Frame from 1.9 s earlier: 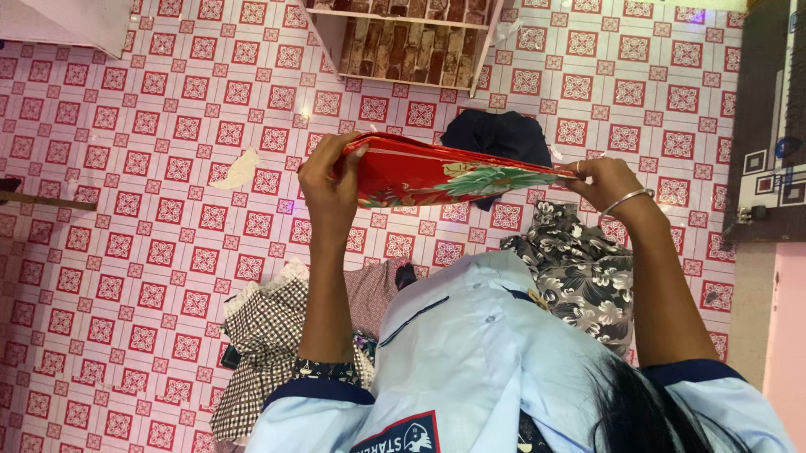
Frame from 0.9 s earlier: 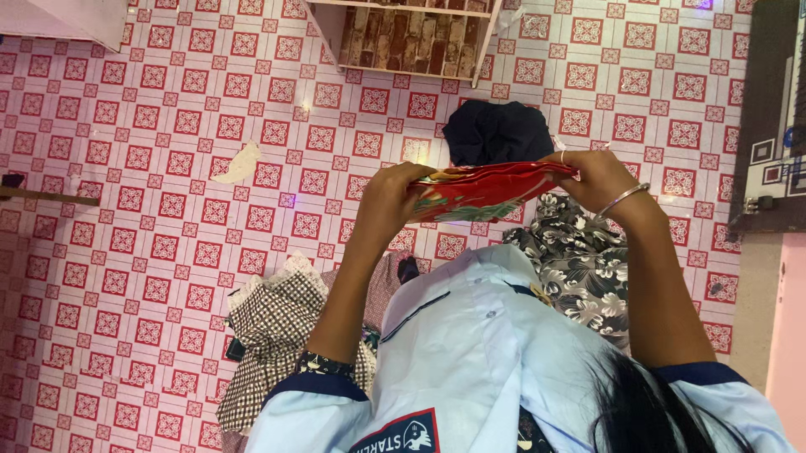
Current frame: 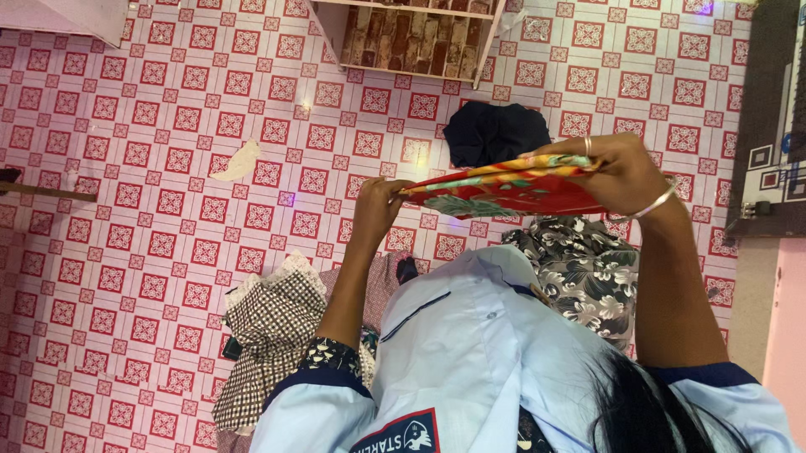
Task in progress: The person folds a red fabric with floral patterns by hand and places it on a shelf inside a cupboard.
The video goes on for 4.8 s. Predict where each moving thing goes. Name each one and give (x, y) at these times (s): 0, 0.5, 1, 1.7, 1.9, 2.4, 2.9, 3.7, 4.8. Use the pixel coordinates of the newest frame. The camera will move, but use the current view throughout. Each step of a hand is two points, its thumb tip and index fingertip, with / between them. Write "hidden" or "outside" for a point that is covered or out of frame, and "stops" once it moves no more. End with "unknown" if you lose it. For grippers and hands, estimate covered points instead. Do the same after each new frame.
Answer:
red floral cloth with green flower: (504, 189) (577, 158) (469, 197) (458, 198) (461, 193) (476, 188) (484, 195) (472, 179) (495, 198)
left hand: (404, 196)/(411, 183) (381, 171)/(388, 170) (396, 163)/(428, 162) (405, 160)/(420, 157) (410, 163)/(434, 158) (405, 156)/(425, 153) (426, 159)/(436, 162) (423, 150)/(438, 143) (406, 167)/(421, 114)
right hand: (564, 173)/(542, 152) (649, 134)/(649, 121) (485, 243)/(458, 229) (533, 165)/(514, 164) (536, 166)/(514, 160) (551, 170)/(542, 149) (539, 168)/(524, 172) (566, 150)/(542, 143) (587, 129)/(582, 130)

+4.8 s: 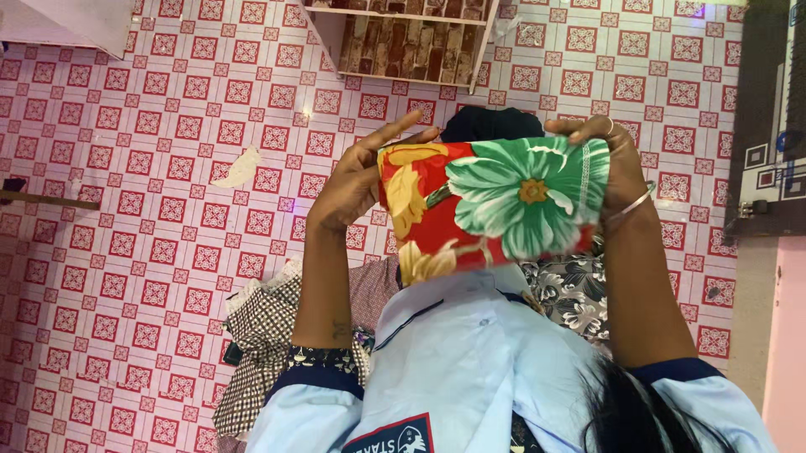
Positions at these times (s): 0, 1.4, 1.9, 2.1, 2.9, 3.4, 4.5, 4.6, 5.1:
red floral cloth with green flower: (489, 201) (445, 168) (437, 159) (444, 154) (447, 209) (460, 193) (438, 178) (443, 180) (450, 143)
left hand: (400, 172)/(414, 120) (416, 175)/(429, 174) (435, 172)/(440, 157) (434, 169)/(436, 147) (438, 209)/(460, 168) (427, 183)/(442, 168) (431, 138)/(405, 131) (448, 155)/(423, 142) (421, 203)/(414, 144)
right hand: (577, 132)/(573, 133) (472, 165)/(465, 175) (447, 194)/(450, 156) (449, 199)/(448, 162) (483, 190)/(472, 173) (529, 163)/(513, 149) (503, 195)/(498, 184) (490, 201)/(481, 166) (425, 192)/(424, 150)

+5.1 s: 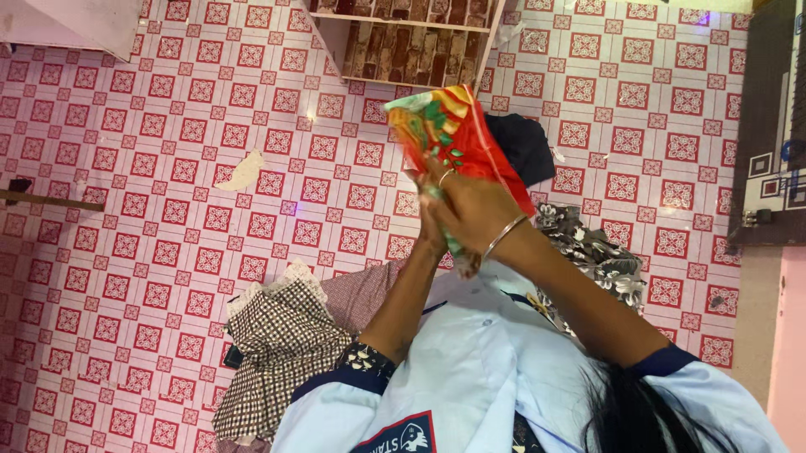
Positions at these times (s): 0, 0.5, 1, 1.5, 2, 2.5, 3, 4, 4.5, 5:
red floral cloth with green flower: (456, 151) (459, 189) (470, 162) (532, 178) (490, 199) (442, 181) (397, 78) outside outside outside
left hand: (426, 210)/(420, 152) (396, 169)/(422, 138) (431, 164)/(435, 128) (464, 178)/(443, 163) (453, 225)/(438, 200) (420, 227)/(403, 196) (397, 153)/(387, 129) outside outside outside
right hand: (430, 199)/(430, 158) (437, 168)/(459, 111) (516, 188)/(498, 149) (583, 174)/(548, 162) (528, 229)/(523, 197) (490, 219)/(491, 186) (464, 167)/(475, 142) outside outside outside

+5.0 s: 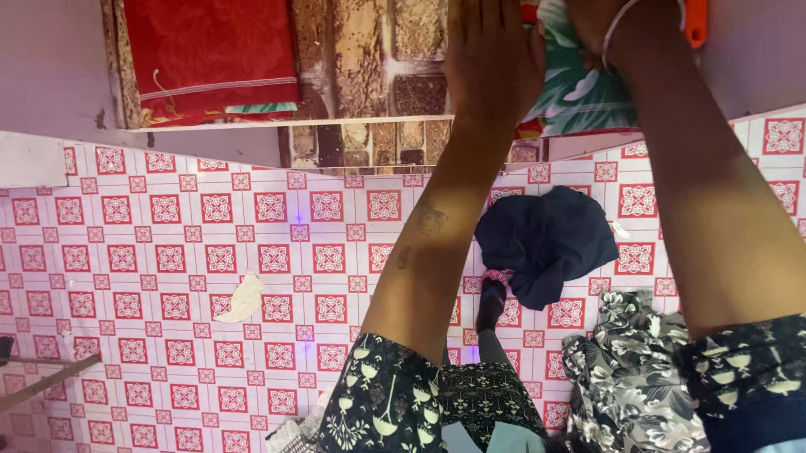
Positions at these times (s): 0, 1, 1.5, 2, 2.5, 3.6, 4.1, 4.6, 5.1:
red floral cloth with green flower: (567, 57) hidden (654, 32) (395, 248) stops
red floral cloth with golden leaf: (212, 53) (212, 53) (212, 53) (212, 53) (301, 84) outside outside outside outside
left hand: (538, 22)/outside (543, 7)/outside (452, 75)/(443, 26) (312, 355)/(287, 354) (290, 345)/(294, 340) outside outside outside outside
right hand: outside/(587, 11) (573, 0)/outside (594, 24)/outside (336, 172)/(317, 97) (332, 177)/(308, 136) outside outside outside outside

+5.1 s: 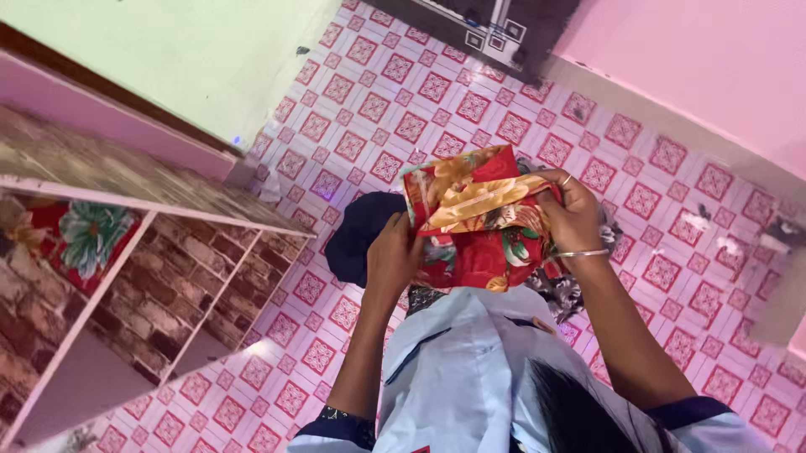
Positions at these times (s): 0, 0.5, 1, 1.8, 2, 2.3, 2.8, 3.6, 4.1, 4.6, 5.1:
red floral cloth with golden leaf: (479, 220) (508, 200) (515, 202) (435, 182) (501, 237) (508, 231) (522, 271) (531, 297) (535, 302) (525, 293) (515, 257)
left hand: (420, 234)/(413, 220) (418, 210)/(417, 219) (408, 284)/(401, 279) (384, 315)/(388, 304) (435, 304)/(440, 306) (458, 252)/(452, 251) (530, 265)/(490, 244) (529, 295)/(503, 280) (530, 300)/(508, 283) (492, 283)/(468, 269) (470, 274)/(450, 264)
right hand: (536, 189)/(530, 180) (558, 156)/(531, 134) (584, 87)/(567, 79) (488, 135)/(486, 111) (522, 187)/(505, 179) (509, 204)/(482, 165) (530, 256)/(495, 247) (684, 378)/(597, 353) (680, 392)/(582, 371) (602, 374)/(516, 340) (513, 230)/(498, 222)

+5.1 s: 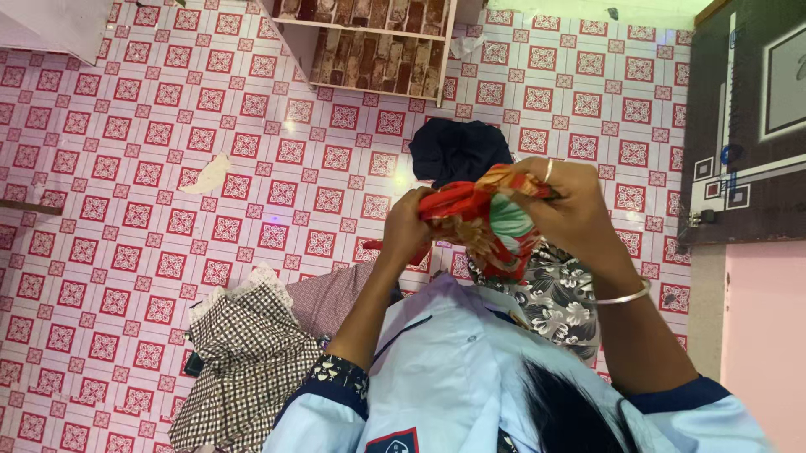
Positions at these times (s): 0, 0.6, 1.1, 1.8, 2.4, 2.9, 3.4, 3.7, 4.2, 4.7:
red floral cloth with golden leaf: (482, 220) (530, 197) (421, 216) (454, 227) (472, 225) (480, 224) (487, 219) (482, 225) (511, 225) (510, 204)
left hand: (434, 218)/(432, 195) (307, 190)/(303, 193) (474, 181)/(475, 175) (476, 191)/(465, 185) (466, 192)/(459, 182) (485, 199)/(475, 181) (431, 201)/(429, 199) (461, 213)/(455, 186) (394, 225)/(407, 209) (364, 192)/(367, 183)
right hand: (509, 195)/(508, 177) (797, 148)/(800, 137) (471, 202)/(467, 194) (489, 222)/(487, 191) (490, 199)/(478, 184) (490, 191)/(487, 182) (524, 188)/(516, 172) (501, 198)/(495, 183) (595, 184)/(592, 174) (688, 169)/(692, 165)

